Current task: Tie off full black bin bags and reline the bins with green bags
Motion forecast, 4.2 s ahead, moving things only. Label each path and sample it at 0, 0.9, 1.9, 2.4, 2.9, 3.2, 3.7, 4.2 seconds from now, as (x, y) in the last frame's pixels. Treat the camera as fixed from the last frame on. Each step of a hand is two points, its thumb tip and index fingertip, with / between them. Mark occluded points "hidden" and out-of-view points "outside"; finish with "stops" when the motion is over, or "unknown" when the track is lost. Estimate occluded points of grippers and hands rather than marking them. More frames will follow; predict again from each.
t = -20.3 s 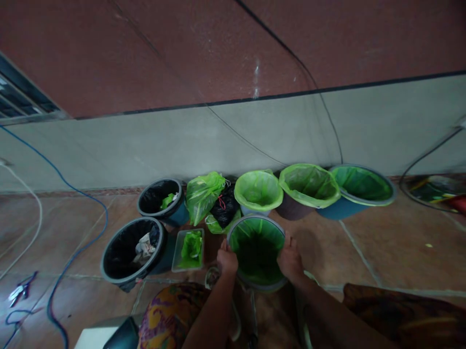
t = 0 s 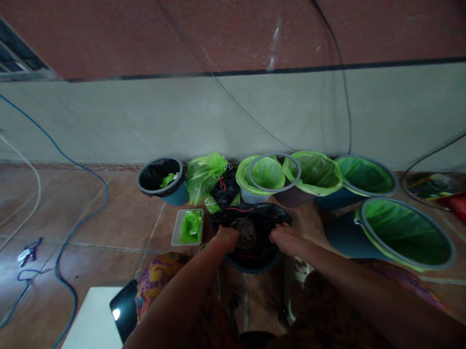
left hand: (231, 244)/(235, 241) (234, 236)/(234, 236) (236, 212)/(241, 208) (241, 207)/(240, 210) (240, 186)/(245, 188) (252, 195)/(260, 190) (254, 215)/(259, 217) (247, 206)/(250, 212)
right hand: (279, 243)/(273, 244) (250, 232)/(250, 228) (252, 233)/(251, 236) unknown

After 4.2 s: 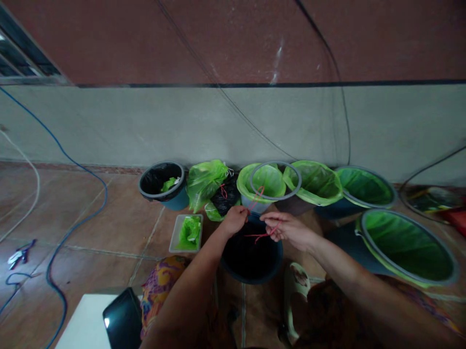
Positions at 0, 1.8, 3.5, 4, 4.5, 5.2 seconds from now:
left hand: (249, 213)/(252, 220) (253, 224)/(258, 227) (234, 227)/(235, 228) (259, 218)/(256, 218) (254, 231)/(259, 229) (253, 218)/(254, 225)

